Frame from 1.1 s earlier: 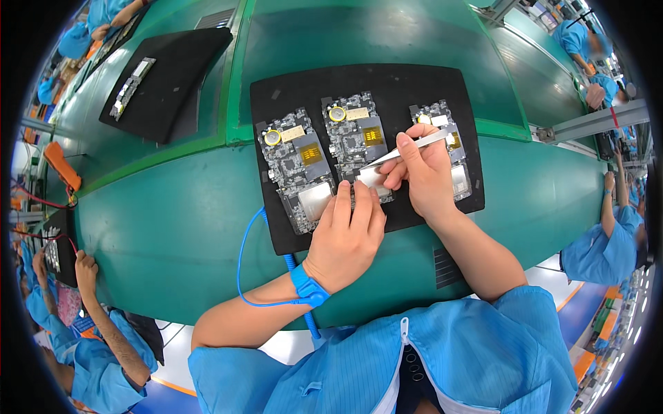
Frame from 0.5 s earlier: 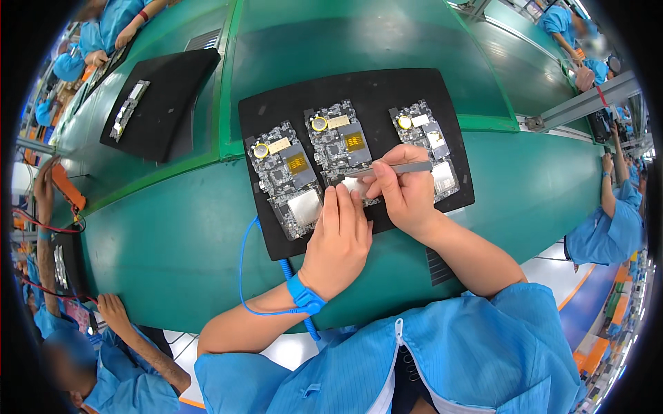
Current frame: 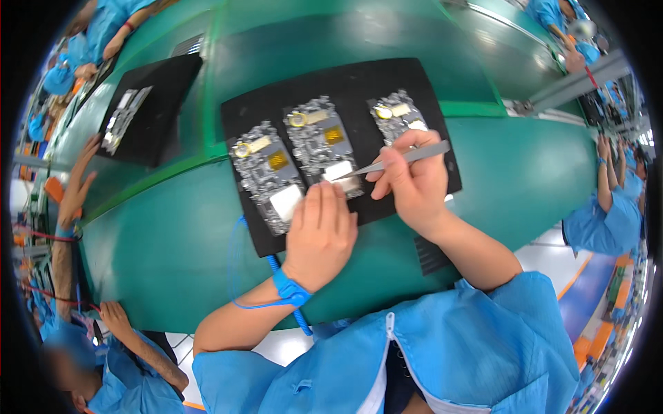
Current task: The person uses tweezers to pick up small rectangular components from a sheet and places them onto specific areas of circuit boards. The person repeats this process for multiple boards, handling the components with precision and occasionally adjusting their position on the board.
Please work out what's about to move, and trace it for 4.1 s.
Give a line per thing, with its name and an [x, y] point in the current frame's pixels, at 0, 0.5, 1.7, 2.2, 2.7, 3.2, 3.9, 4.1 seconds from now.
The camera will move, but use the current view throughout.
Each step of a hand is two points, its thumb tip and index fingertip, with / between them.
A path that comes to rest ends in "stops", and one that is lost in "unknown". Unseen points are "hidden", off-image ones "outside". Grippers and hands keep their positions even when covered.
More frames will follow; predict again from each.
metal tweezers: [397, 160] [486, 215] [489, 211] [495, 206] [327, 165] [323, 168] stops
small black rectangular pad: hidden hidden hidden [458, 212] [278, 198] stops
left hand: [346, 218]/[339, 187] [430, 273]/[447, 236] [434, 271]/[452, 234] [435, 270]/[458, 234] [296, 233]/[289, 216] [300, 241]/[295, 217] stops
right hand: [384, 155]/[391, 145] [488, 206]/[489, 203] [492, 201]/[490, 197] [504, 196]/[501, 192] [322, 153]/[327, 148] [316, 158]/[324, 150] [315, 161]/[322, 154] [315, 162]/[322, 155]

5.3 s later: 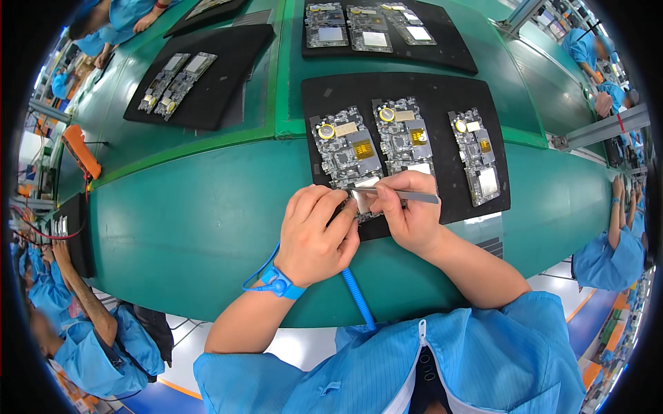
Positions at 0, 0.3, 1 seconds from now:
metal tweezers: [398, 194] [394, 197] [511, 150]
left hand: [349, 223]/[354, 205] [345, 222]/[355, 205] [302, 170]/[296, 149]
right hand: [374, 193]/[384, 182] [373, 194]/[382, 186] [502, 156]/[496, 160]

